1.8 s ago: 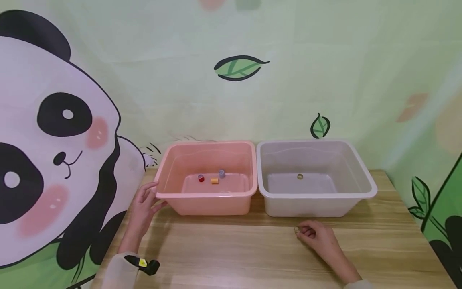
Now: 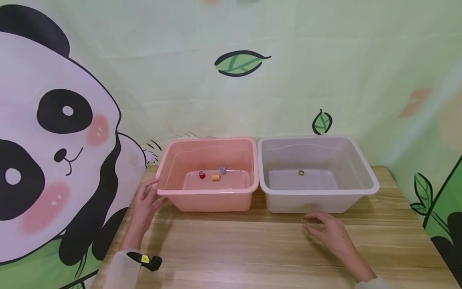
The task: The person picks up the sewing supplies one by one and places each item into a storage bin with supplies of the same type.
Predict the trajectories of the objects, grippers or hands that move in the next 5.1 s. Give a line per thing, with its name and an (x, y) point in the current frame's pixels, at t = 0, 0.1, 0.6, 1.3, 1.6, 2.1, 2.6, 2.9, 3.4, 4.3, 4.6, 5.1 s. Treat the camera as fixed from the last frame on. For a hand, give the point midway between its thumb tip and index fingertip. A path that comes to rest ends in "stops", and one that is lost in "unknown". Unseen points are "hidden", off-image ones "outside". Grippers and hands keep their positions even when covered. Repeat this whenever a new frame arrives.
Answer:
brass thimble ring: (305, 221) (305, 221) (302, 219) (300, 216) (301, 215) (302, 214) (303, 213) (307, 211) (310, 205) (314, 201) (317, 197) (318, 194)
right hand: (296, 216) (296, 216) (294, 214) (292, 213) (293, 211) (293, 211) (296, 209) (299, 207) (303, 202) (307, 198) (310, 195) (310, 193)

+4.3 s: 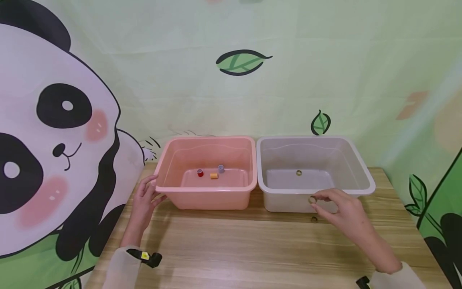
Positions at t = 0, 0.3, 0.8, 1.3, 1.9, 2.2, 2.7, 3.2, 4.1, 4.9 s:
brass thimble ring: (312, 200) (314, 197) (316, 193) (317, 190) (318, 185) (318, 184) (316, 182) (316, 178) (318, 170) (316, 159)
right hand: (305, 197) (307, 195) (308, 192) (309, 189) (309, 184) (310, 183) (308, 180) (306, 177) (310, 169) (307, 158)

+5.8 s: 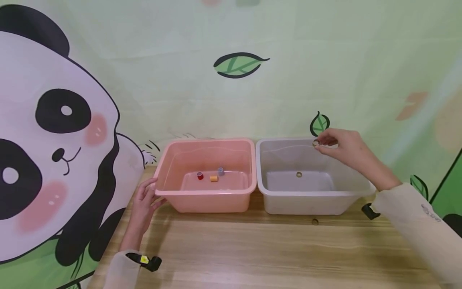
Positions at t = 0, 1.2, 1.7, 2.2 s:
brass thimble ring: (315, 144) (310, 126) stops
right hand: (306, 145) (302, 129) stops

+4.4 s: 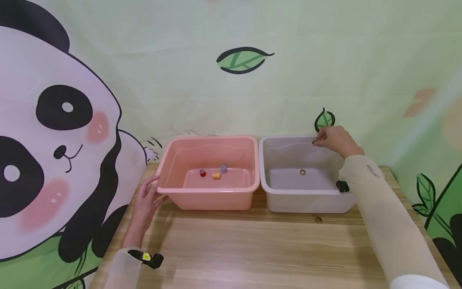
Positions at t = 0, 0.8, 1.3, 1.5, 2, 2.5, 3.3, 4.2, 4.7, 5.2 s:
brass thimble ring: (314, 142) (318, 188) hidden hidden hidden hidden hidden hidden hidden hidden
right hand: (307, 142) (309, 140) (312, 144) (314, 146) (315, 154) (318, 162) (319, 178) (317, 202) (315, 215) (318, 217)

